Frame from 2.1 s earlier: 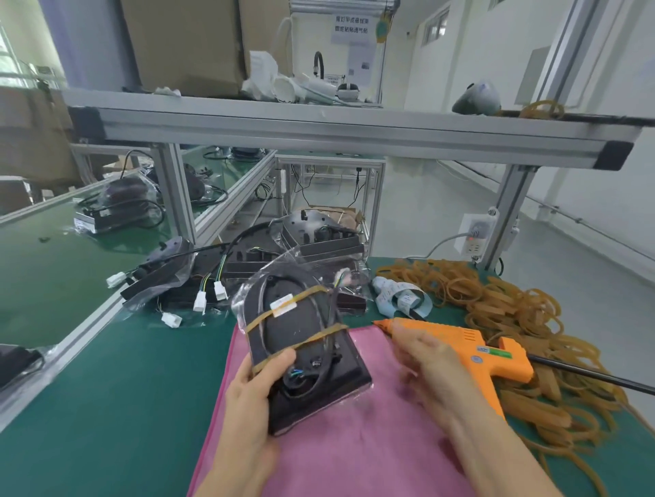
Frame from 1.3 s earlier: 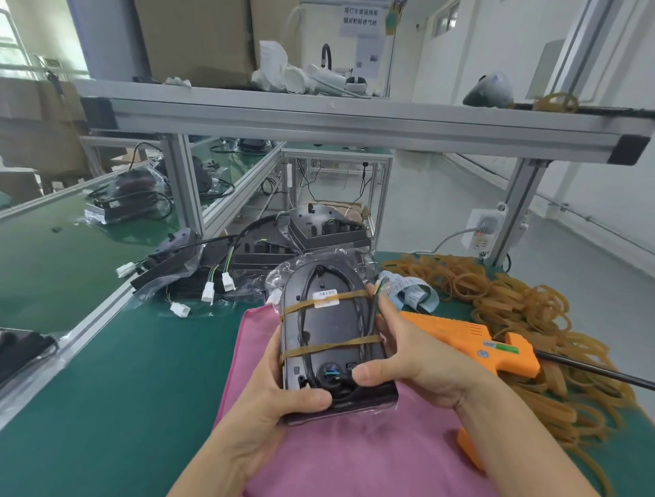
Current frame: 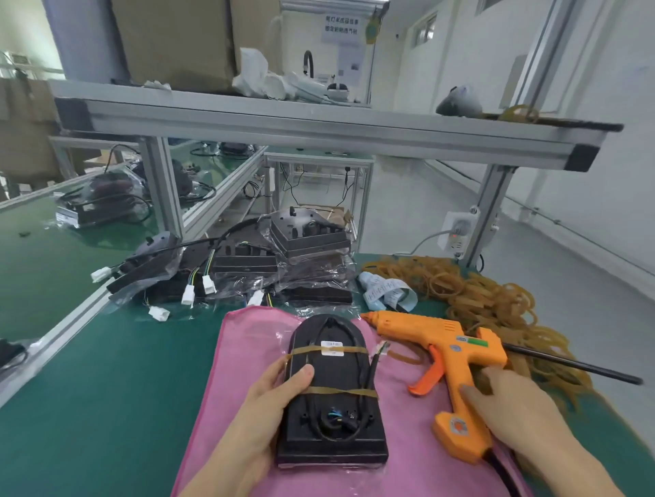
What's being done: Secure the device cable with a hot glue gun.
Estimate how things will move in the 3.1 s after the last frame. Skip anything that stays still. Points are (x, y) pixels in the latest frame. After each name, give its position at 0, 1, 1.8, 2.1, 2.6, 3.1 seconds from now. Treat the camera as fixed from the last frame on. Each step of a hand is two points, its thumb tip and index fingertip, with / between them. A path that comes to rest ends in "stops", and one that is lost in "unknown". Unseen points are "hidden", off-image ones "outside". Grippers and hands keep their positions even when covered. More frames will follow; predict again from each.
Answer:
black device with cable and rubber bands: (332, 391) (326, 394) (313, 366) stops
orange hot glue gun: (450, 346) (468, 285) (432, 282) (427, 293) (424, 301) (421, 302)
left hand: (316, 379)/(320, 359) (310, 375)/(314, 365) (289, 349)/(294, 337) stops
right hand: (459, 381)/(476, 396) (445, 343)/(434, 324) (447, 329)/(416, 306) (423, 324)/(410, 317) (421, 334)/(416, 326) (415, 332)/(406, 330)

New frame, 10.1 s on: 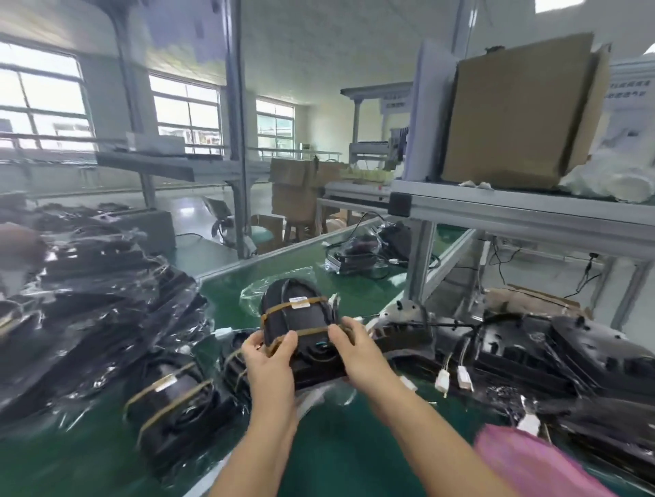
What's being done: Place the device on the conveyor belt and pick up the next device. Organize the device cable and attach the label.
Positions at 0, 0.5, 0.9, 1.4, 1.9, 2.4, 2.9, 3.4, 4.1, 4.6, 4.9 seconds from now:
black device with cable and rubber bands: (301, 328) (253, 335) (265, 335) (314, 354) stops
black device with cable and white plug: (604, 354) (604, 354) (604, 354) (604, 354) (615, 364) (628, 365) outside outside outside outside outside
left hand: (294, 335)/(271, 329) (237, 337)/(218, 355) (251, 333)/(228, 321) (456, 345)/(447, 326) (614, 352)/(594, 373) outside/(587, 362) outside outside outside outside (652, 481)/(628, 397)
right hand: (331, 323)/(337, 311) (282, 325)/(280, 319) (299, 335)/(299, 316) (509, 345)/(509, 311) (645, 341)/outside outside outside outside outside outside outside

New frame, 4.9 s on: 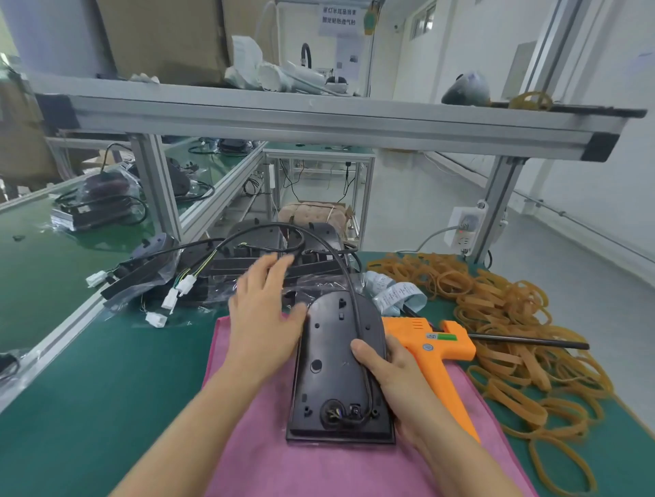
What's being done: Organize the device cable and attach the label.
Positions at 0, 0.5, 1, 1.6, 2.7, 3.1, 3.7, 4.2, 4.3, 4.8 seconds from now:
black device with cable and white plug: (341, 369) (356, 365) (349, 343) (349, 349) (335, 309) (336, 297) (298, 306) (263, 310) (271, 319) (310, 363)
left hand: (304, 302)/(289, 252) (208, 282)/(201, 257) (282, 339)/(287, 346) (319, 270)/(334, 258) (306, 319)/(307, 311) (301, 332)/(299, 329) (289, 334)/(298, 328) (259, 326)/(268, 325) (262, 340)/(267, 338) (297, 404)/(310, 346)
right hand: (350, 343)/(351, 332) (369, 343)/(357, 334) (363, 314)/(360, 312) (355, 320)/(349, 317) (351, 285)/(349, 283) (354, 276)/(352, 275) (310, 280)/(305, 283) (357, 358)/(347, 356) (360, 351)/(343, 343) (330, 307)/(331, 290)

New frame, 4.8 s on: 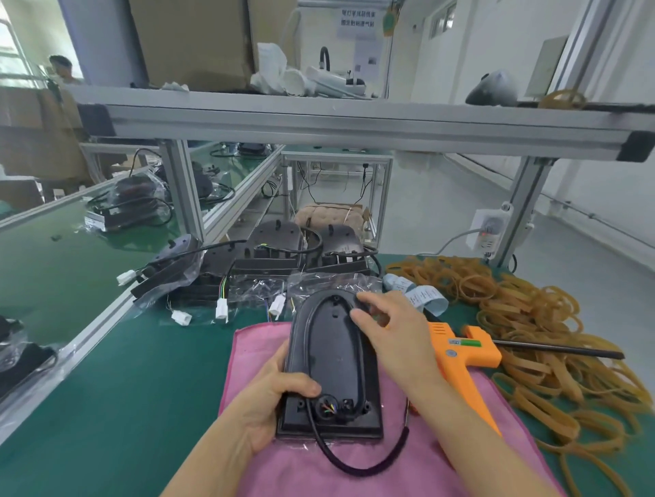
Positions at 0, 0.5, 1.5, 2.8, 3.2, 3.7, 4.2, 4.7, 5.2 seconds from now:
black device with cable and white plug: (332, 365) (339, 369) (329, 363) (334, 363) (340, 381) (339, 382) (340, 381) (339, 380) (341, 392)
left hand: (319, 405)/(331, 348) (322, 335)/(342, 346) (321, 387)/(320, 357) (327, 390)/(327, 354) (336, 386)/(335, 365) (337, 430)/(327, 427) (365, 426)/(335, 431) (373, 426)/(380, 406) (366, 350)/(380, 331)
right hand: (351, 309)/(352, 292) (358, 312)/(349, 294) (371, 456)/(363, 467) (369, 368)/(370, 389) (367, 385)/(367, 379) (367, 391)/(362, 384) (362, 393)/(367, 385) (361, 397)/(366, 399) (357, 390)/(374, 388)

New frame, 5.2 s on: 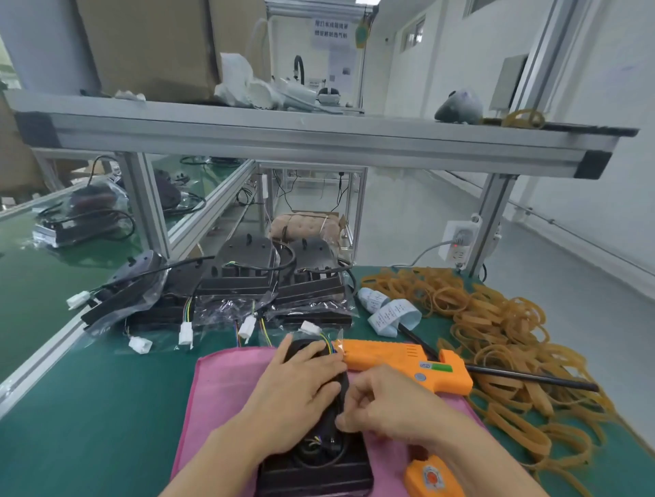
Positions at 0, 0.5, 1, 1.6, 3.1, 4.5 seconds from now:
black device with cable and white plug: (315, 420) (309, 414) (321, 406) (321, 406) (321, 406) (316, 429)
curled strip of white labels: (389, 312) (389, 312) (382, 308) (401, 318) (408, 328) (384, 315)
small white label sticker: hidden hidden hidden hidden (410, 318) (308, 385)
left hand: (340, 376)/(354, 353) (291, 357)/(284, 352) (348, 309)/(354, 302) (401, 311)/(408, 293) (405, 310)/(417, 303) (306, 381)/(271, 348)
right hand: (330, 421)/(347, 418) (333, 357)/(334, 355) (387, 309)/(391, 314) (410, 300)/(397, 314) (417, 315)/(412, 319) (312, 368)/(336, 346)

